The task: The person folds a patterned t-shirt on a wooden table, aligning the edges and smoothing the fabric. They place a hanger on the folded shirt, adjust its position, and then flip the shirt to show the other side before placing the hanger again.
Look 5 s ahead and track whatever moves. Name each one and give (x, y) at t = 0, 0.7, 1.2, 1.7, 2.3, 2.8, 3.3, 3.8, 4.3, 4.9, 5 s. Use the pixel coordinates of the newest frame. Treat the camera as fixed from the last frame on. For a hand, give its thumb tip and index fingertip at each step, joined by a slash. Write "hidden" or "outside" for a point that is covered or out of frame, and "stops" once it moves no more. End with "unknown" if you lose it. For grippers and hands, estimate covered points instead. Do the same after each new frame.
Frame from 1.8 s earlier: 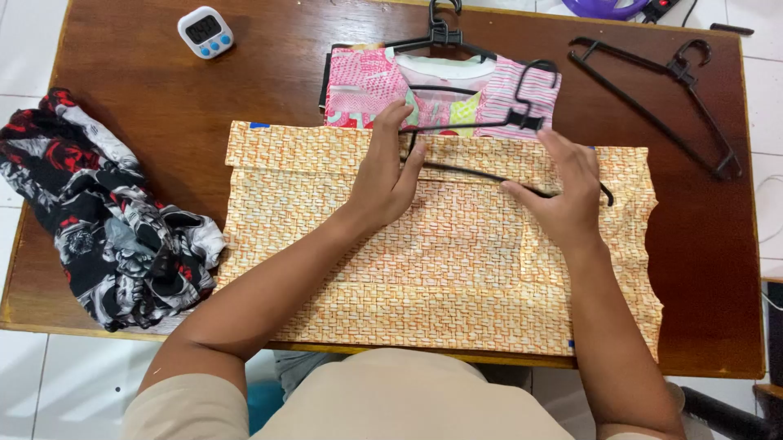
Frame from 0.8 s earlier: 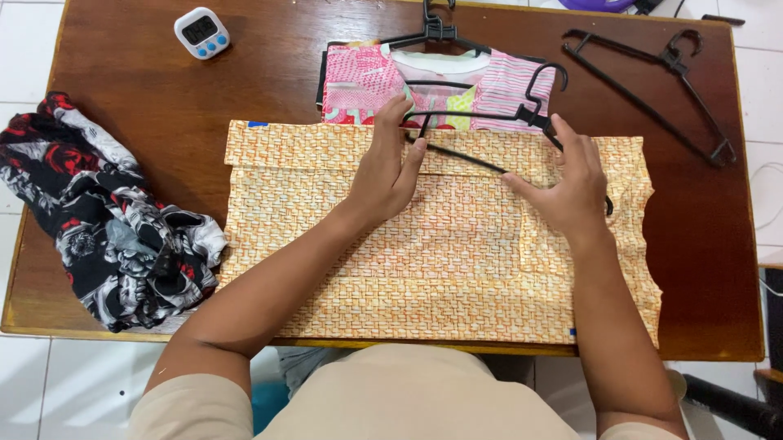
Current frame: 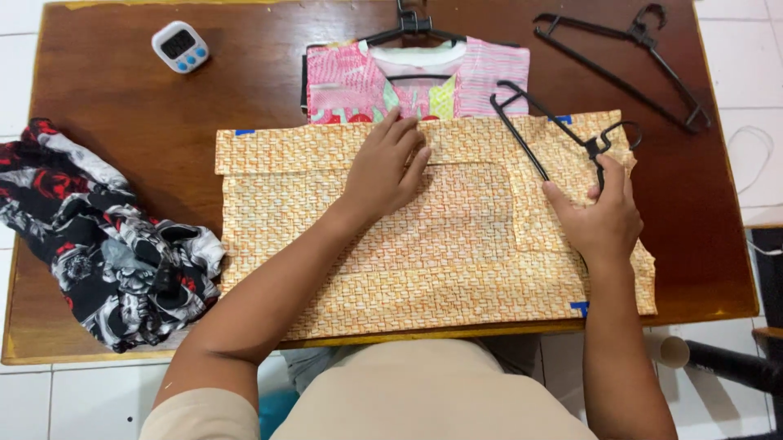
black plastic hanger: (569, 174) (596, 175) (669, 174) (558, 176) (658, 184) (611, 180) (653, 180) (565, 185) (629, 208) (643, 198) (619, 195)
right hand: (549, 189)/(597, 159) (572, 186)/(627, 166) (630, 183)/(711, 173) (536, 192)/(582, 169) (628, 193)/(690, 185) (579, 191)/(639, 179) (622, 188)/(691, 184) (542, 201)/(597, 181) (601, 215)/(663, 208) (615, 208)/(684, 203) (592, 208)/(657, 195)

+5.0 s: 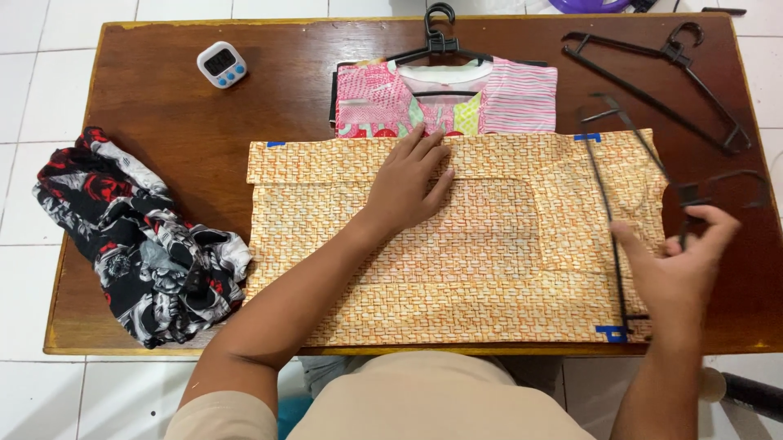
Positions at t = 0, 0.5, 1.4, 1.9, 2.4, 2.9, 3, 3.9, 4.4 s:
black plastic hanger: (648, 211) (671, 214) (588, 201) (577, 204) (588, 193) (542, 200) (530, 201) (523, 201) (504, 199)
left hand: (452, 173)/(451, 150) (453, 175)/(450, 150) (452, 176)/(449, 151) (451, 173)/(449, 148) (452, 173)/(449, 148) (451, 170)/(447, 139) (450, 168)/(446, 135) (436, 166)/(436, 136) (430, 160)/(418, 116)
right hand: (620, 224)/(689, 212) (631, 226)/(709, 219) (565, 217)/(623, 198) (556, 225)/(606, 199) (557, 222)/(619, 184) (516, 225)/(578, 185) (506, 232)/(566, 187) (501, 224)/(561, 183) (478, 222)/(538, 185)

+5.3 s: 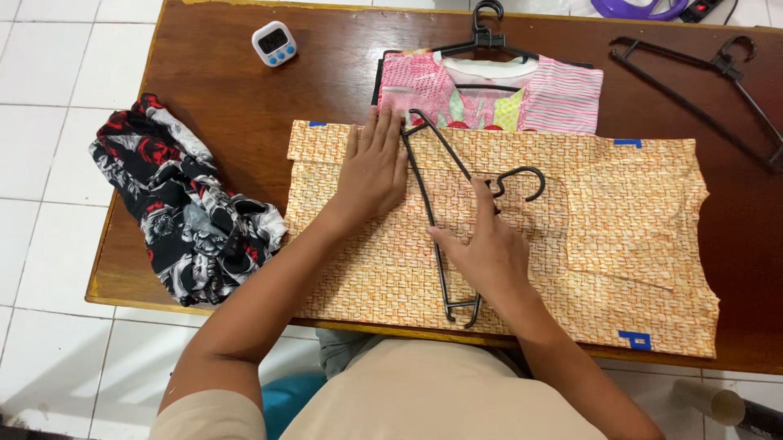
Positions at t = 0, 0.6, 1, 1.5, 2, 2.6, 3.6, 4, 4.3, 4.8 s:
black plastic hanger: (455, 208) (400, 203) (498, 204) (467, 221) (404, 205) (389, 205) (393, 207) (392, 206) (392, 207) (399, 211)
yellow woven-pattern t-shirt with blue lettering: (495, 232) (495, 232) (495, 232) (495, 232) (495, 232) (495, 232) (482, 219) (483, 220) (497, 218) (523, 225)
left hand: (407, 154)/(399, 111) (333, 144)/(322, 109) (327, 142)/(315, 110) (316, 140)/(301, 126) (305, 112)/(291, 88) (312, 118)/(317, 112) (298, 108)/(301, 99) (311, 105)/(312, 95) (395, 100)/(392, 100) (348, 201)/(333, 199)
right hand: (431, 231)/(476, 182) (382, 212)/(410, 168) (523, 213)/(527, 172) (490, 234)/(494, 193) (417, 222)/(428, 179) (390, 250)/(388, 217) (400, 271)/(408, 176) (401, 270)/(409, 178) (400, 267)/(407, 176) (391, 272)/(408, 188)

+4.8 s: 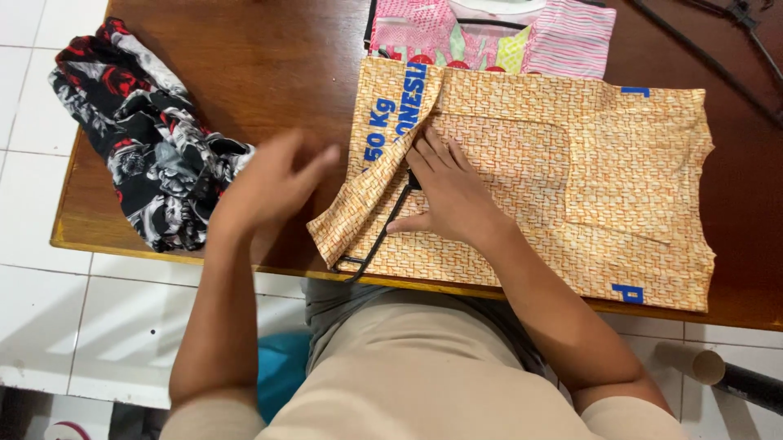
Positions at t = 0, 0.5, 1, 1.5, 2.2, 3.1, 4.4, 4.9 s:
black plastic hanger: (391, 171) (386, 170) (389, 166) (394, 164) (393, 163) (414, 165) (526, 169) (526, 169)
left hand: (337, 158)/(322, 156) (338, 231)/(318, 216) (378, 244)/(372, 231) (416, 251)/(412, 247) (403, 253)/(409, 252) (369, 213)/(372, 167) (407, 246)/(418, 216) (419, 251)/(430, 217)
right hand: (382, 234)/(402, 148) (397, 214)/(414, 150) (433, 192)/(441, 151) (444, 185)/(443, 151) (447, 185)/(447, 147) (471, 181)/(467, 145) (486, 109)/(482, 74) (435, 73)/(430, 64)

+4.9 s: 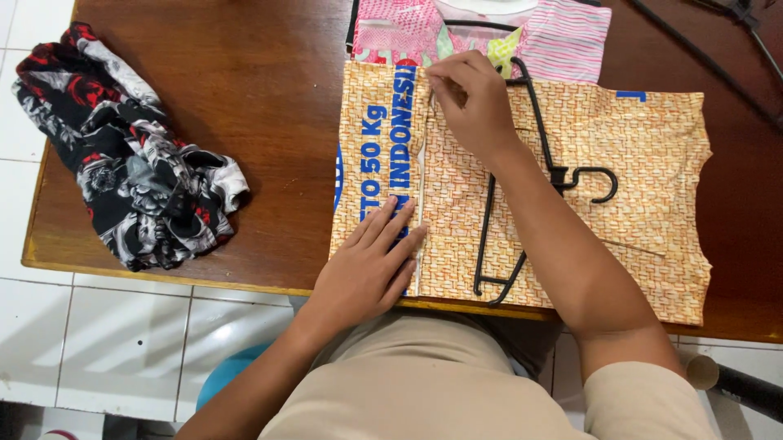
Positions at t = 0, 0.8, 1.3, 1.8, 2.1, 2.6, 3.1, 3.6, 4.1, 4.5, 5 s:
left hand: (417, 263)/(428, 228) (414, 278)/(433, 248) (410, 105)/(412, 54) (387, 90)/(382, 41) (369, 81)/(345, 35) (406, 113)/(405, 60) (385, 93)/(364, 37) (397, 109)/(399, 58) (381, 99)/(371, 43) (343, 76)/(319, 26) (396, 112)/(399, 60)
right hand: (431, 79)/(426, 71) (420, 98)/(417, 70) (409, 113)/(416, 51) (404, 111)/(414, 52) (404, 113)/(414, 52) (406, 111)/(415, 53) (404, 111)/(413, 52) (403, 110)/(398, 63) stops

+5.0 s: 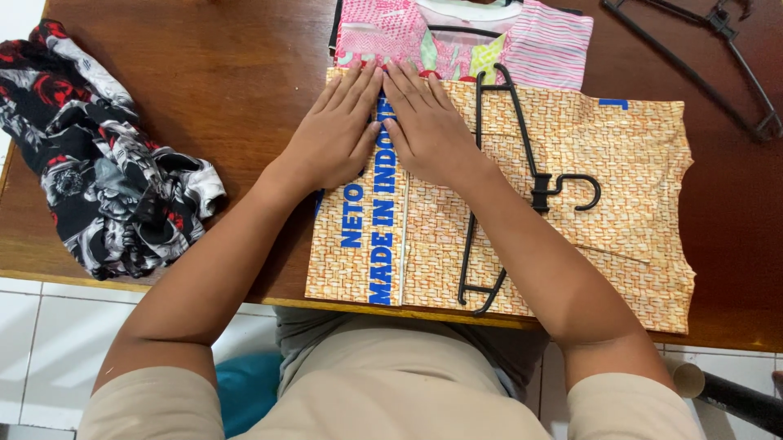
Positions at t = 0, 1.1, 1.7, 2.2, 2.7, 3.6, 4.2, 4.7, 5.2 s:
left hand: (379, 122)/(383, 71) (384, 130)/(383, 70) (370, 118)/(374, 63) (370, 112)/(370, 62) (363, 102)/(327, 50) (361, 103)/(352, 51) (334, 87)/(327, 44) (381, 124)/(386, 73) (379, 129)/(382, 77)

